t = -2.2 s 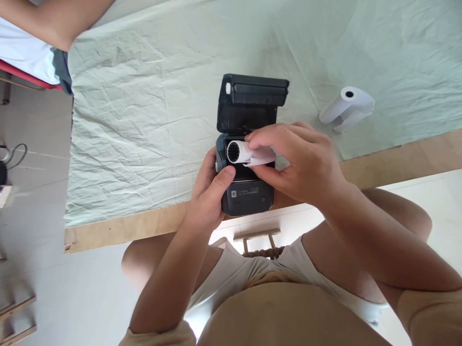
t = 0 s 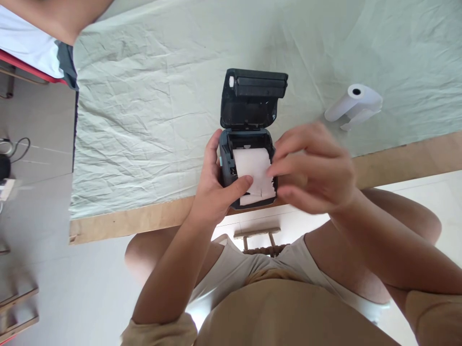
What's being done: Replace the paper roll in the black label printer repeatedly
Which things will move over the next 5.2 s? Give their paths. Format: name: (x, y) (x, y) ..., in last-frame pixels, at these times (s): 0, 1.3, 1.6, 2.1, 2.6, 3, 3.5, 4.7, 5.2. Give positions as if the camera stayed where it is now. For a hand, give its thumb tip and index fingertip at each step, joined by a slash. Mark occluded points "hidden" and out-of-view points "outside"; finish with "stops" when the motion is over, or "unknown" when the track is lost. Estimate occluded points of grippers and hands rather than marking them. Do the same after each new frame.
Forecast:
black label printer: (248, 156) (250, 167) (249, 167) (249, 166) (252, 160) (252, 159) (249, 158) stops
white paper roll with wide black core: (252, 167) (256, 190) (254, 190) (254, 190) (254, 171) (254, 163) (341, 99) (291, 129) (291, 129)
white paper roll with narrow core: (346, 102) (346, 102) (346, 102) (346, 102) (346, 102) (346, 102) hidden (343, 102) (376, 78)
left hand: (258, 177)/(223, 131) (250, 158)/(240, 152) (219, 141)/(238, 147) (231, 142)/(233, 160) (225, 140)/(234, 151) (231, 141)/(239, 155) (219, 140)/(231, 153) (217, 139)/(235, 148) (225, 138)/(237, 150)
right hand: (271, 182)/(270, 175) (291, 142)/(280, 133) (255, 175)/(249, 135) (258, 182)/(250, 134) (278, 142)/(282, 141) (264, 151)/(264, 161) (322, 87)/(313, 82) (322, 114)/(338, 88) (338, 96)/(389, 50)

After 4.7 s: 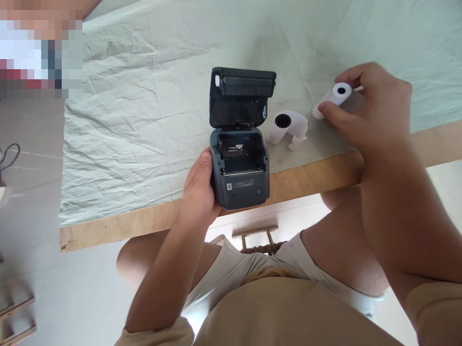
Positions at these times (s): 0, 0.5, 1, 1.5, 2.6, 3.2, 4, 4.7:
black label printer: (240, 158) (241, 156) (240, 167) (239, 168) (239, 166) (239, 156) (237, 164) (235, 161)
white paper roll with narrow core: (333, 100) (363, 75) (252, 148) (246, 148) (241, 153) (239, 164) (244, 184) (242, 182)
left hand: (207, 140)/(226, 149) (213, 140)/(227, 151) (226, 150)/(232, 150) (226, 154)/(232, 147) (224, 149)/(233, 153) (250, 179)/(215, 135) (233, 157)/(228, 149) (202, 139)/(222, 154)
right hand: (313, 112)/(328, 85) (326, 94)/(374, 47) (255, 147)/(252, 153) (249, 145)/(233, 142) (248, 149)/(248, 161) (257, 171)/(263, 172) (250, 159)/(285, 165) (250, 170)/(281, 167)

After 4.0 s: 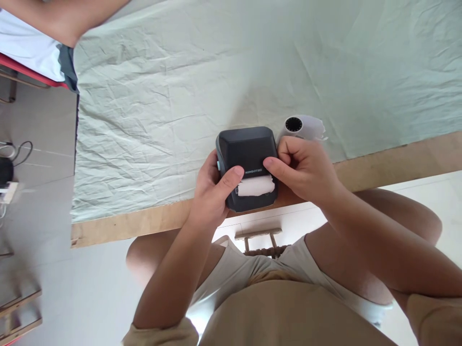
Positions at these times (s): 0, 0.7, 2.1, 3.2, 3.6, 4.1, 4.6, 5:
black label printer: (247, 165) (245, 163) (249, 158) (249, 158) (250, 165) (250, 169) (250, 161) (248, 156)
white paper roll with wide black core: (295, 130) (295, 130) (295, 130) (296, 125) (270, 153) (261, 149) (254, 163) (254, 169)
white paper roll with narrow core: (256, 185) (253, 184) (389, 86) (351, 105) stops
left hand: (244, 158)/(237, 150) (212, 140)/(231, 155) (222, 139)/(238, 153) (229, 144)/(236, 152) (237, 154)/(240, 150) (239, 154)/(241, 151) (238, 155)/(241, 155) (259, 182)/(235, 149)
right hand: (259, 161)/(295, 168) (259, 172)/(290, 169) (377, 73)/(353, 72) (285, 138)/(293, 107) (273, 164)/(265, 146) (267, 156)/(258, 156) (264, 166)/(259, 176) (278, 152)/(282, 103)

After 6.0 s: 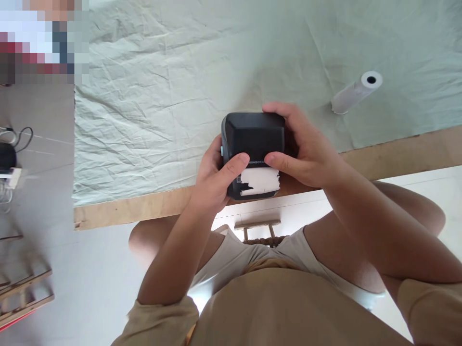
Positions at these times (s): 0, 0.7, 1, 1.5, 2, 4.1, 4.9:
black label printer: (253, 154) (248, 150) (252, 147) (256, 146) (250, 143) (254, 141) (252, 148)
white paper roll with wide black core: (259, 181) (253, 178) (253, 164) (260, 156) (337, 85) (301, 115) (301, 115)
white paper roll with narrow core: (357, 92) (357, 92) (357, 92) (357, 92) hidden hidden (255, 141)
left hand: (253, 153)/(244, 143) (210, 121)/(236, 141) (209, 126)/(232, 141) (240, 140)/(251, 148) (228, 130)/(239, 137) (237, 133)/(241, 135) (235, 135)/(239, 135)
right hand: (259, 159)/(252, 115) (257, 166)/(260, 109) (277, 141)/(287, 121) (260, 153)/(255, 144) (326, 85)/(321, 70) unknown

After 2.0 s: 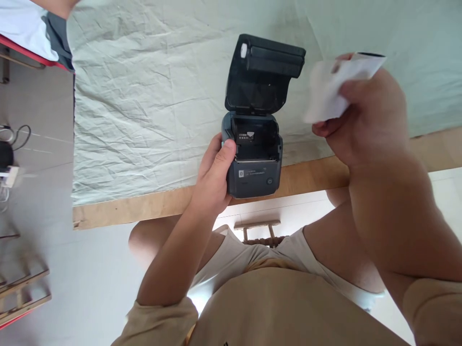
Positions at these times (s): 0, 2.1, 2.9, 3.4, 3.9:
white paper roll with wide black core: (343, 85) (305, 114) stops
white paper roll with narrow core: hidden hidden (260, 140) (255, 148) (258, 153)
left hand: (232, 129)/(241, 136) (242, 132)/(244, 135) (239, 134)/(242, 135) (260, 152)/(240, 141) (263, 163)/(237, 135)

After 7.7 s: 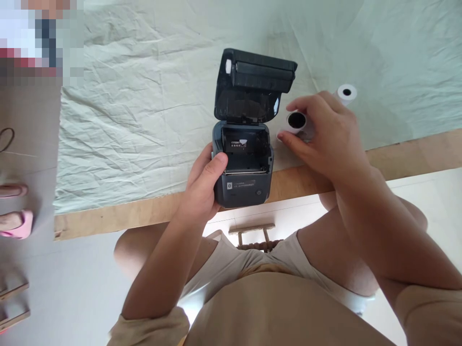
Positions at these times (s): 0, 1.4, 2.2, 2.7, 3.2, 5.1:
black label printer: (244, 150) (238, 150) (244, 160) (242, 160) (242, 161) (243, 151)
white paper roll with wide black core: (295, 126) (241, 164) (252, 185) (249, 184) (248, 183) (316, 111)
left hand: (220, 146)/(233, 148) (235, 152)/(231, 149) (251, 176)/(230, 142) (240, 153)/(232, 147) (214, 134)/(230, 147) (213, 136)/(231, 147)
right hand: (278, 137)/(281, 114) (246, 175)/(249, 184) (258, 157)/(248, 124) (250, 162)/(246, 124) (255, 154)/(253, 121) (279, 118)/(298, 122)

